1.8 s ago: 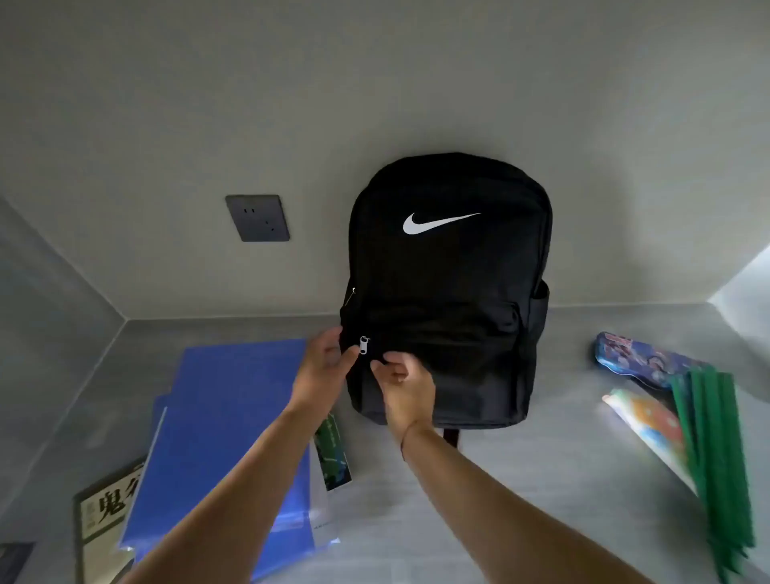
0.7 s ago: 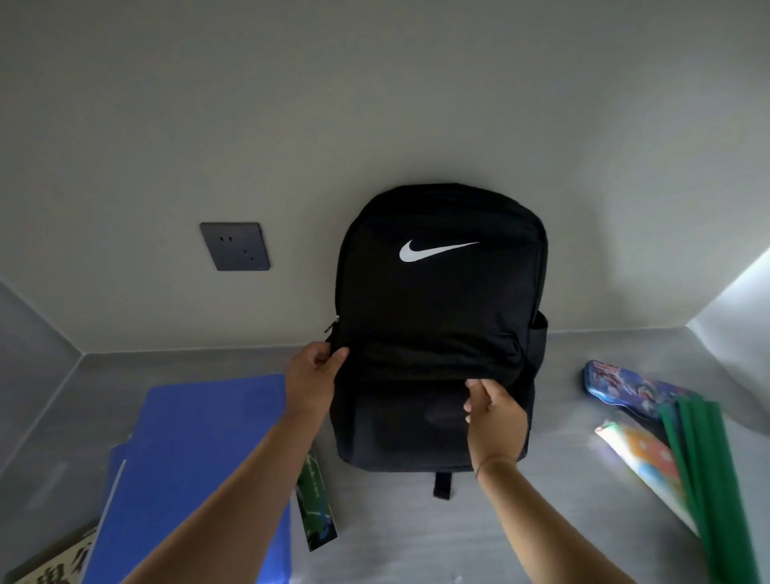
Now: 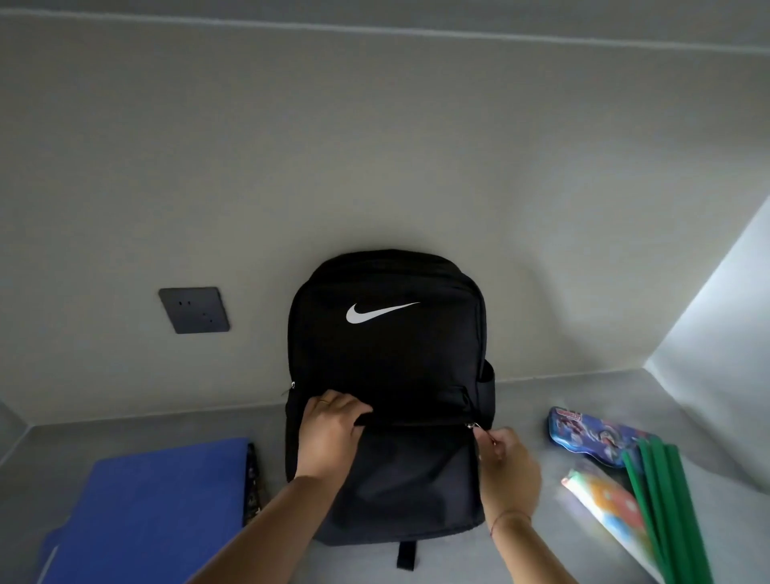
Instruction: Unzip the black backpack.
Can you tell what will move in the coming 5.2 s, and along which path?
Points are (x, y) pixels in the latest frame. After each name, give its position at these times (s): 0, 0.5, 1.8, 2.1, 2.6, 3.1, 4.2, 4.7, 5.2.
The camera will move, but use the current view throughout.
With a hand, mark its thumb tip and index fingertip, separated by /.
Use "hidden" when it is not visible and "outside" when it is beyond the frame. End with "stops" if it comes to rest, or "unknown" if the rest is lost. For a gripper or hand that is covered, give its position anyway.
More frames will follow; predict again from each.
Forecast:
black Nike backpack: (389, 399) (385, 395) (379, 388) (384, 390) (369, 393) (379, 397) (401, 413) (398, 412) (387, 405)
left hand: (358, 440)/(368, 417) (275, 412)/(276, 387) (304, 400)/(297, 395) (324, 327)/(318, 322) (308, 335)/(303, 334) (340, 285)/(336, 277) (427, 272)/(425, 263) (412, 272)/(406, 260) (317, 308)/(302, 295)
right hand: (481, 425)/(481, 445) (335, 410)/(341, 391) (324, 312)/(323, 312) (312, 316)/(307, 318) (382, 262)/(380, 265) (440, 263)/(440, 270) (500, 333)/(503, 349) (499, 384)/(496, 397) (446, 461)/(472, 447)

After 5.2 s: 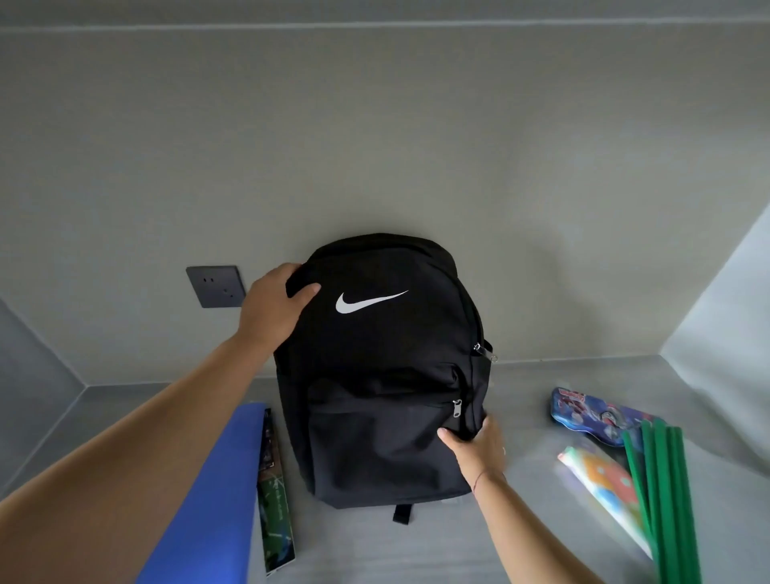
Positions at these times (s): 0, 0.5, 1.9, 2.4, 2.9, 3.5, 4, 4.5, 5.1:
black Nike backpack: (383, 372) (404, 415) (404, 501) (418, 498) (400, 497) (422, 508) (423, 511) (422, 514) (424, 487)
left hand: (317, 281)/(306, 270) (288, 321)/(276, 325) outside (320, 461)/(316, 457) (357, 559)/(320, 564) (355, 516)/(320, 498) outside/(416, 579) (402, 530)/(408, 535) (347, 396)/(345, 406)
right hand: (439, 427)/(467, 417) (497, 373)/(510, 381) (482, 488)/(492, 473) (448, 571)/(482, 552) (494, 485)/(518, 464) (530, 556)/(553, 567) (534, 574)/(542, 520) outside/(511, 540) (467, 377)/(473, 387)

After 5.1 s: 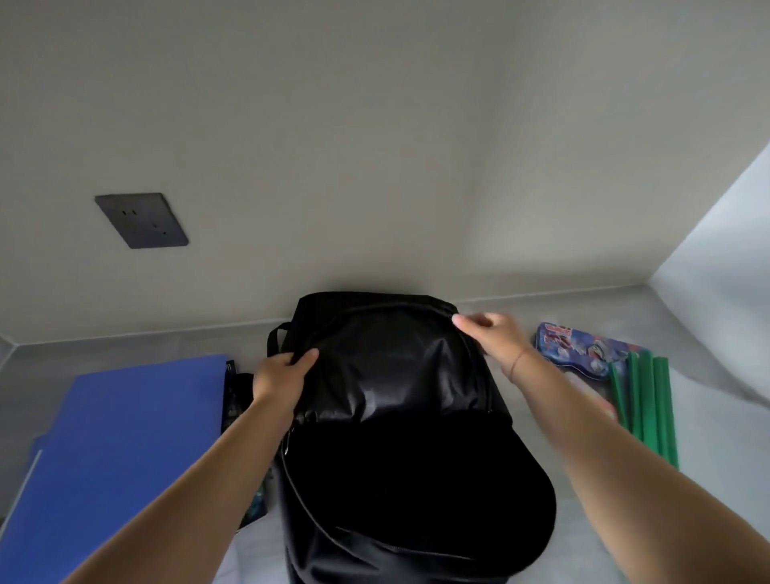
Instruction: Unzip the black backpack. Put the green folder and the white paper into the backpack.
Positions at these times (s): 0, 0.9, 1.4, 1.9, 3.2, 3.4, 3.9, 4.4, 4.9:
black Nike backpack: (403, 436) (389, 439) (402, 439) (366, 402) stops
white folders with green spines: (698, 434) (698, 434) (698, 434) (698, 434) (726, 453) (762, 427) (661, 431) (663, 432) (633, 419)
left hand: (314, 345)/(312, 355) (353, 445)/(341, 392) (361, 447)/(342, 400) (424, 435)/(403, 384) (718, 480)/(719, 450) (695, 463)/(706, 419) (633, 439)/(604, 400) (637, 442)/(608, 417) (609, 424)/(582, 402)
right hand: (450, 318)/(456, 328) (417, 427)/(426, 382) (436, 442)/(441, 401) (471, 435)/(492, 383) outside outside outside (760, 508)/(740, 501) (749, 470)/(728, 457)

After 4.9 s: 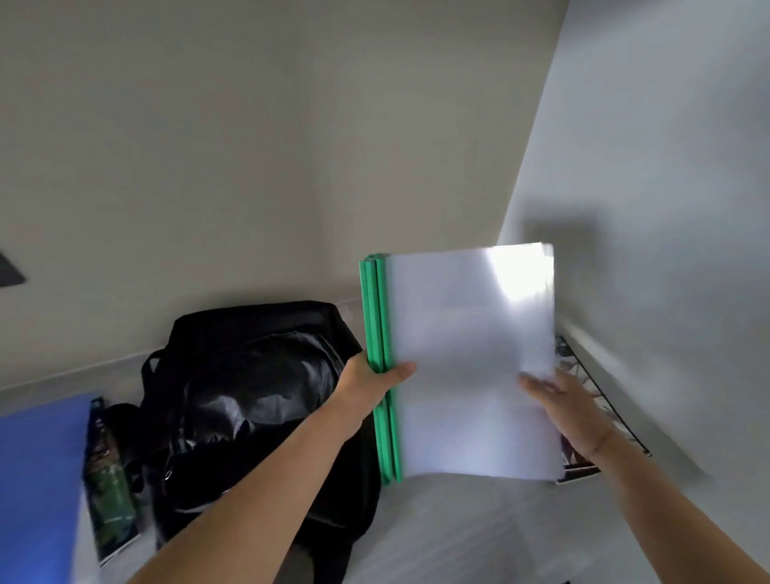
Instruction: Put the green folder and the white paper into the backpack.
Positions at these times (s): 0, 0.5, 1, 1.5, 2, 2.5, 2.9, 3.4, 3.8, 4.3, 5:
black Nike backpack: (259, 427) (259, 427) (259, 427) (275, 426) (273, 412) (273, 419) (279, 411) (282, 414) (281, 416) (271, 421) (259, 407)
white folders with green spines: (461, 365) (318, 457) (350, 517) (355, 544) (320, 553) (315, 554) (308, 518) (298, 492) (290, 461) (289, 456) (302, 448)
stack of blue folders: (42, 494) (42, 494) (42, 494) (42, 494) (42, 494) (42, 494) (42, 494) (42, 494) (42, 494) (42, 494) outside
left hand: (416, 363)/(402, 353) (250, 420)/(240, 427) (227, 448)/(206, 411) (235, 438)/(242, 414) (232, 376)/(227, 372) (237, 388)/(229, 391) (245, 404)/(236, 404) (248, 412)/(240, 412) (247, 411)/(240, 411) (241, 417)/(237, 412) outside
right hand: (517, 376)/(510, 372) (370, 444)/(366, 449) (391, 521)/(383, 526) (401, 549)/(391, 545) (365, 533)/(357, 537) (352, 531)/(345, 550) (348, 467)/(360, 456) (355, 474)/(359, 471) (334, 437)/(348, 434) (343, 439)/(348, 436) (38, 528)/(62, 510)

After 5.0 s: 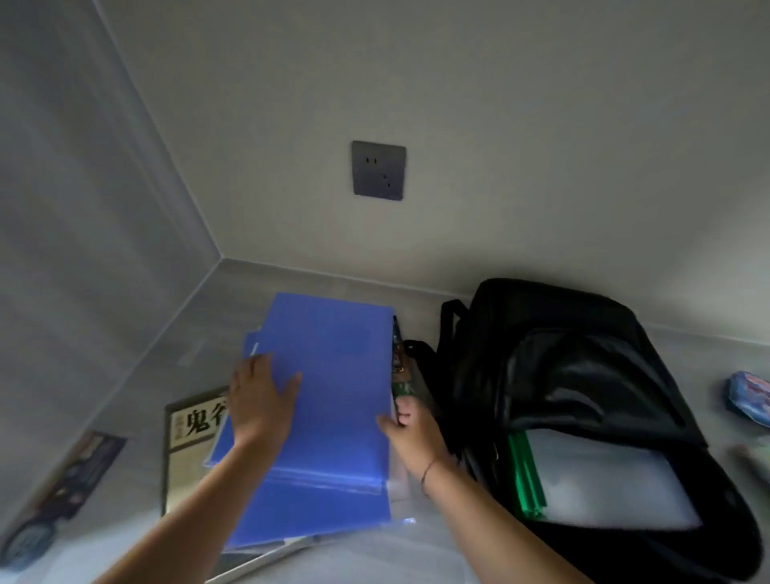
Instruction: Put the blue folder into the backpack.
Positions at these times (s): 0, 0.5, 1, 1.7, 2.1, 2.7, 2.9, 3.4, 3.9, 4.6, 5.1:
stack of blue folders: (319, 409) (303, 411) (349, 385) (416, 581) outside outside outside outside outside outside outside
left hand: (294, 377)/(267, 359) (268, 405)/(257, 395) (295, 401)/(281, 374) outside/(332, 541) (372, 555)/(360, 528) (544, 446)/(550, 392) (549, 430)/(585, 393) (533, 437)/(561, 383) (557, 394)/(547, 391) (562, 413)/(556, 409) (561, 408)/(554, 397)
right hand: (377, 415)/(385, 408) (366, 411)/(362, 394) (426, 417)/(412, 370) (473, 568)/(460, 517) (514, 536)/(494, 507) outside outside outside outside (714, 567)/(689, 549) outside

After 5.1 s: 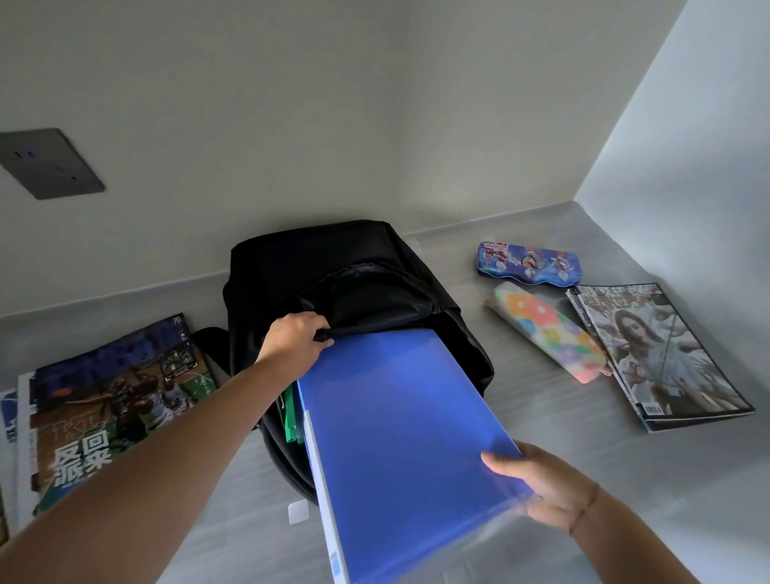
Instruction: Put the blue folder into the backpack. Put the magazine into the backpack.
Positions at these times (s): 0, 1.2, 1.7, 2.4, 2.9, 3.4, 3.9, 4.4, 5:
black Nike backpack: (349, 328) (341, 329) (336, 334) (353, 352) (342, 349) (349, 349) (337, 345) stops
stack of blue folders: (403, 443) (376, 396) (369, 390) (375, 389) (368, 377) (373, 384) (365, 394) stops
stack of basketball magazines: (108, 409) (108, 409) (108, 409) (108, 409) (108, 409) (108, 409) (108, 409) (108, 409) (151, 424)
left hand: (330, 335)/(325, 328) (342, 321)/(339, 318) (333, 314)/(331, 310) (347, 329)/(348, 325) (343, 328)/(341, 322) (352, 334)/(353, 320) (336, 340)/(331, 315) (312, 317)/(301, 292) (33, 470)/(17, 488)
right hand: (480, 459)/(458, 452) (439, 401)/(442, 388) (418, 392)/(411, 379) (408, 381)/(412, 390) (388, 386)/(393, 378) (393, 406)/(390, 403) (382, 403)/(382, 373) (364, 363)/(358, 346) (160, 413)/(177, 373)

